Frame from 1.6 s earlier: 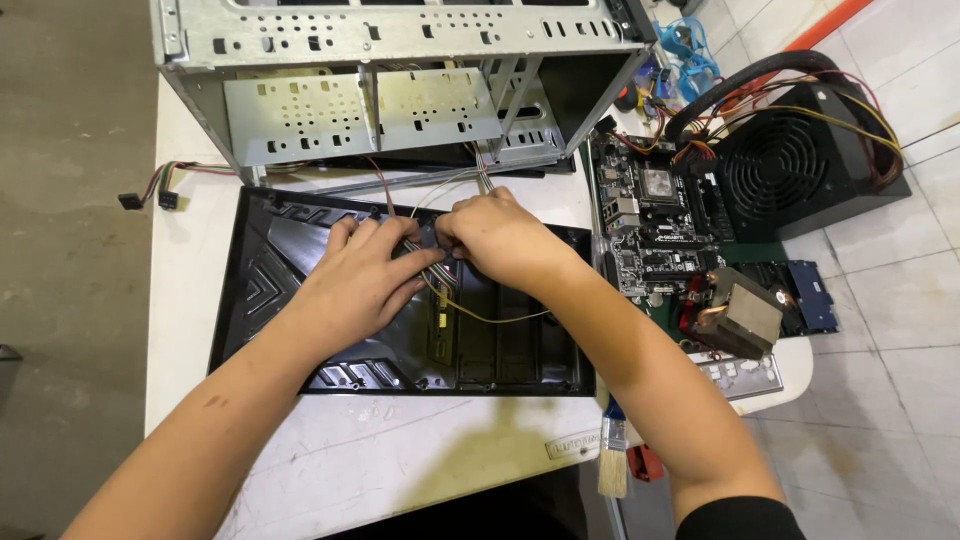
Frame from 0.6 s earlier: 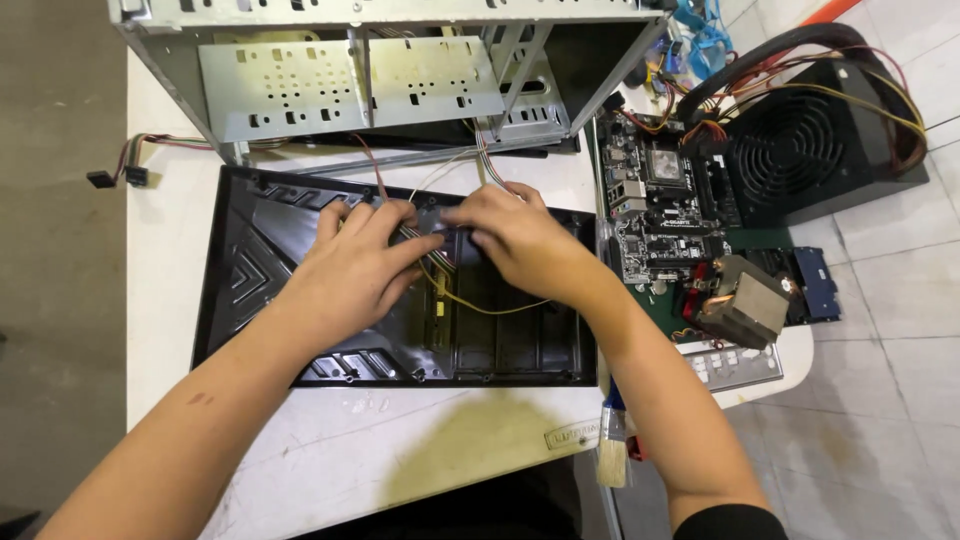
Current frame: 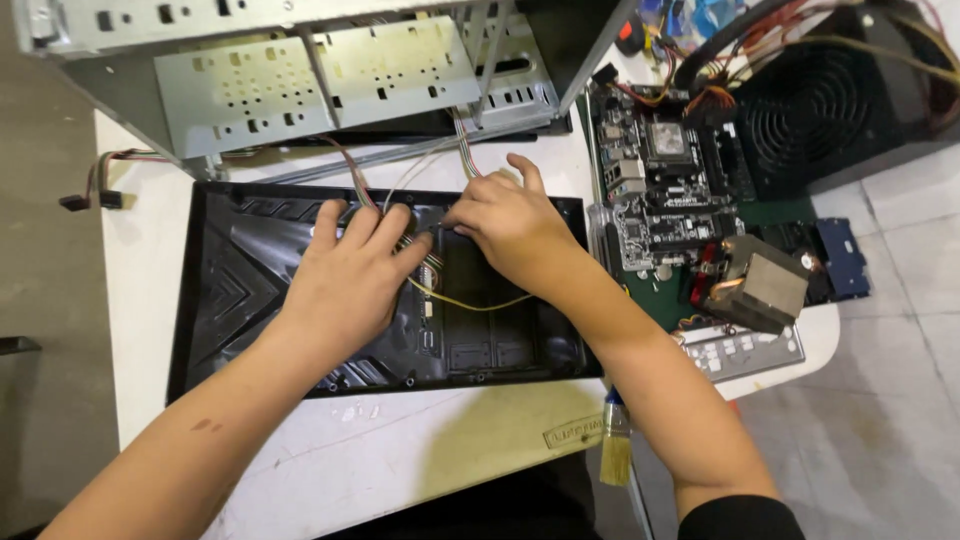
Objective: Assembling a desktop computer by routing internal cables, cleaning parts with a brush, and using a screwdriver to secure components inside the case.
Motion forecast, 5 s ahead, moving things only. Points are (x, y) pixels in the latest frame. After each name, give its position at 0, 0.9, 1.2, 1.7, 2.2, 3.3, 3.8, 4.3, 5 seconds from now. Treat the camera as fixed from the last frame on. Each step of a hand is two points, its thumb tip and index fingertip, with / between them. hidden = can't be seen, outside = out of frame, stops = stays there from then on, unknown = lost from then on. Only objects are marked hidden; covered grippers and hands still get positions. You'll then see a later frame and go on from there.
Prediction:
long screwdriver with clear and black handle: (595, 214) (595, 214) (595, 214) (595, 214) (578, 214) (745, 273) (795, 369) (777, 362) (722, 336)
small silver screw: hidden hidden hidden hidden hidden (499, 203) (506, 260) (502, 302) (536, 351)
left hand: (392, 271)/(420, 244) (395, 270)/(423, 246) (405, 277)/(424, 242) (508, 361)/(577, 310) (607, 272)/(637, 275) (494, 204)/(489, 205) (498, 271)/(477, 262) (495, 304)/(479, 304) (508, 353)/(514, 358)
right hand: (457, 230)/(458, 225) (476, 238)/(451, 215) (698, 277)/(701, 234) (620, 400)/(628, 368) (615, 405)/(628, 364) (871, 367)/(874, 334) outside outside (889, 377)/(834, 342)

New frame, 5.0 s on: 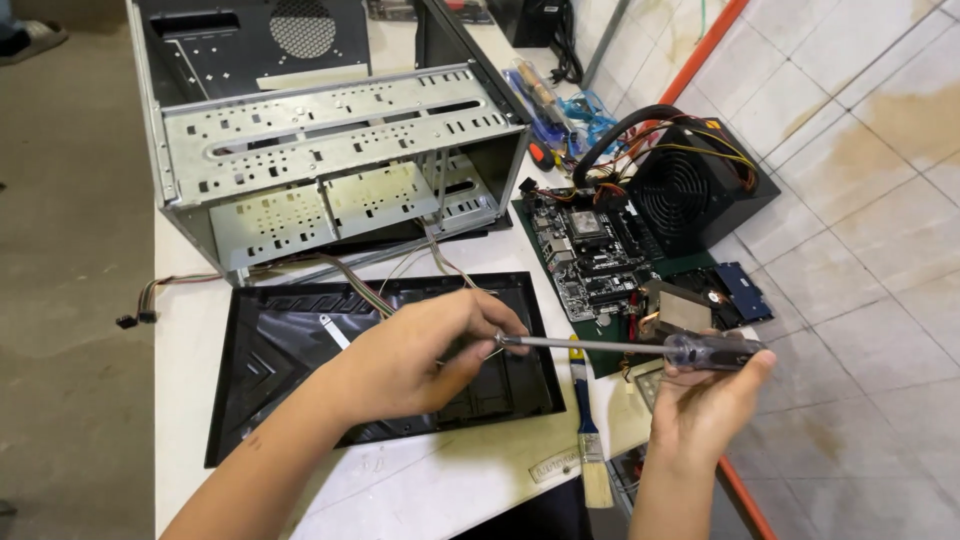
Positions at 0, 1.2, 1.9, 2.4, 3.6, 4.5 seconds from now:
long screwdriver with clear and black handle: (654, 349) (630, 291) (478, 222) (460, 216) (457, 206) (441, 209)
small silver screw: (499, 341) (439, 303) (392, 297) (396, 293) stops
left hand: (482, 345)/(486, 348) (431, 299)/(437, 293) (432, 364)/(408, 311) (425, 373)/(406, 317) (440, 380)/(415, 315) (440, 382)/(416, 316)
right hand: (770, 353)/(729, 337) (768, 281)/(753, 254) (513, 167)/(524, 153) (471, 162)/(485, 143) (467, 134)/(484, 119) (440, 149)/(459, 131)

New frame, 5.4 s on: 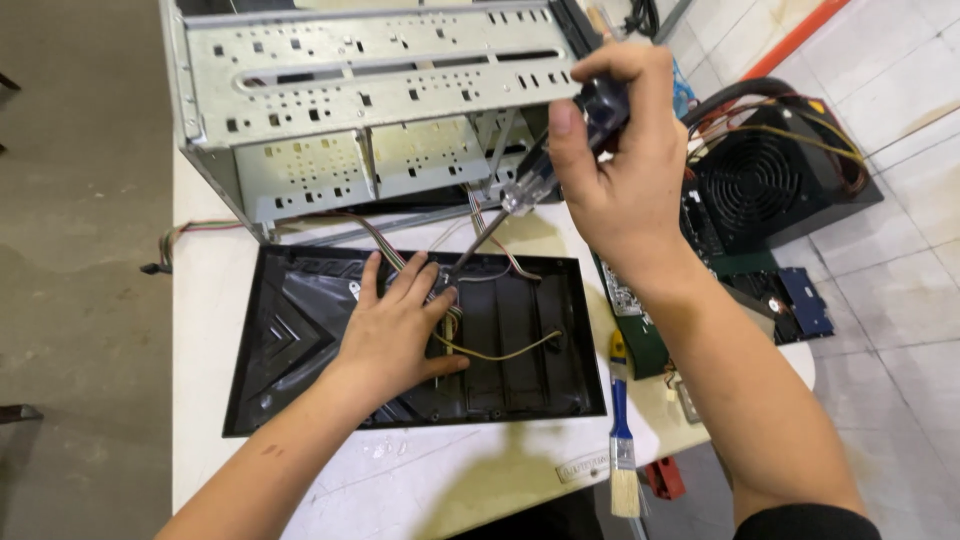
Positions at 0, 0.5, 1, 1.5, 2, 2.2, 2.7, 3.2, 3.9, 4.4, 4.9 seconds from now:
long screwdriver with clear and black handle: (528, 185) (617, 184) (757, 200) (762, 218) (757, 256) (721, 260) (702, 314) (685, 350) (665, 367) (641, 383) (647, 389)
small silver screw: (447, 279) (474, 283) (465, 262) (473, 292) (479, 298) (498, 304) (536, 276) (533, 293) (519, 306) (487, 341) (490, 347)
left hand: (466, 366)/(451, 290) (449, 304)/(433, 263) (469, 280)/(462, 255) (472, 297)/(466, 299) (475, 299)/(473, 307) (492, 306)/(491, 308) (448, 281)/(453, 266) (439, 280)/(444, 278) (441, 268)/(451, 278) (434, 268)/(456, 278) (428, 269)/(447, 273)
right hand: (563, 105)/(583, 77) (719, 81)/(734, 46) outside outside outside (878, 230)/(892, 192) (810, 325)/(794, 310) (783, 370)/(765, 354) (756, 387)/(731, 374) (725, 394)/(729, 383) (734, 400)/(737, 388)

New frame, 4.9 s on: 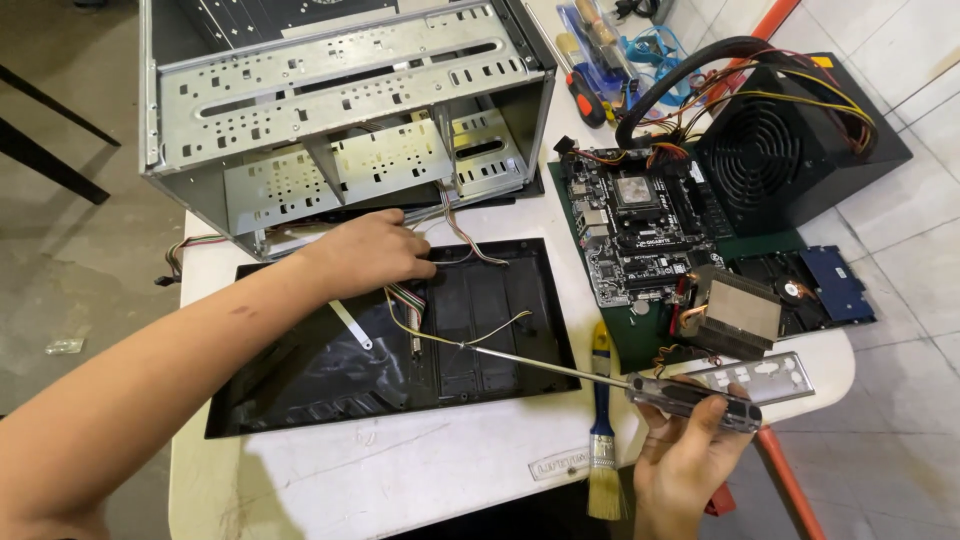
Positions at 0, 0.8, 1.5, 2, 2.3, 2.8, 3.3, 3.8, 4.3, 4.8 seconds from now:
long screwdriver with clear and black handle: (627, 386) (625, 384) (621, 387) (632, 390) (647, 358) (561, 241) (471, 193) (443, 186) (458, 184) (595, 189)
small silver screw: (462, 345) (464, 347) (458, 350) (469, 346) (471, 313) (404, 261) (367, 262) (349, 264) (342, 268) (398, 268)
left hand: (401, 271)/(420, 274) (410, 276)/(433, 239) (414, 287)/(423, 250) (424, 316)/(417, 249) (433, 339)/(413, 282) (426, 353)/(411, 298) (419, 372)/(410, 296) (421, 371)/(412, 296) (395, 313)/(395, 265) (390, 272)/(393, 272)
right hand: (718, 395)/(731, 383) (716, 394)/(730, 379) (712, 395)/(729, 380) (729, 405)/(746, 393) (749, 375)/(772, 355) (641, 216)/(700, 191) (491, 151)/(542, 101) (452, 140)/(504, 82) (481, 135)/(535, 67) (694, 120)/(769, 75)

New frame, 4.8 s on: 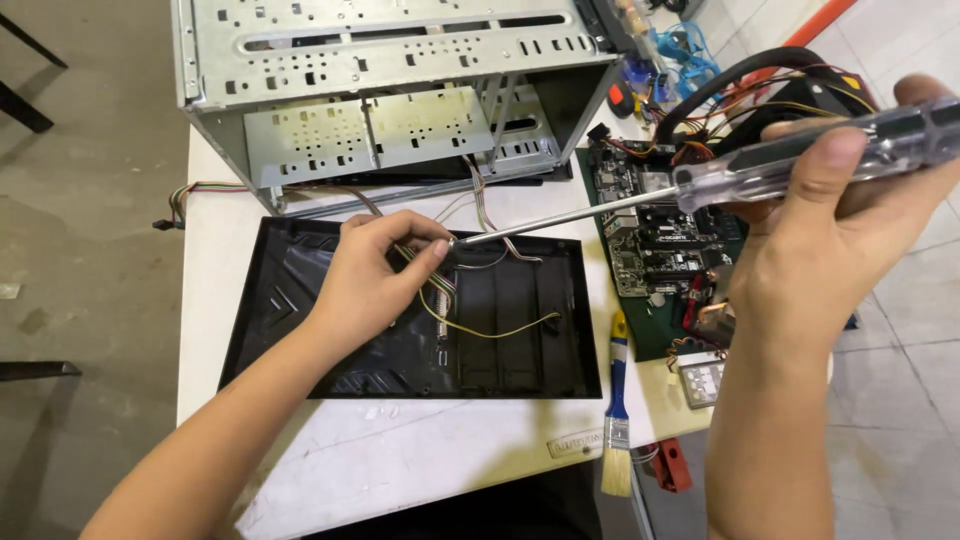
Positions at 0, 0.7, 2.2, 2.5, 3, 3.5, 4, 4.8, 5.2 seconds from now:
long screwdriver with clear and black handle: (696, 186) (706, 224) (533, 171) (526, 175) (506, 169) (497, 171) (488, 174) (467, 181) (455, 198)
small silver screw: (453, 243) (462, 262) (444, 254) (445, 254) (448, 254) (450, 256) (451, 255) (450, 281) (463, 290)
left hand: (445, 247)/(446, 246) (458, 268)/(452, 270) (474, 346)/(445, 271) (473, 347)/(444, 272) (475, 343)/(446, 271) (474, 346)/(445, 274) stops
right hand: (844, 131)/(899, 95) (840, 191)/(871, 157) (537, 133)/(608, 60) (523, 134)/(583, 82) (496, 122)/(562, 61) (481, 110)/(543, 58) (464, 115)/(516, 97) (435, 100)/(472, 30) (441, 147)/(428, 95)

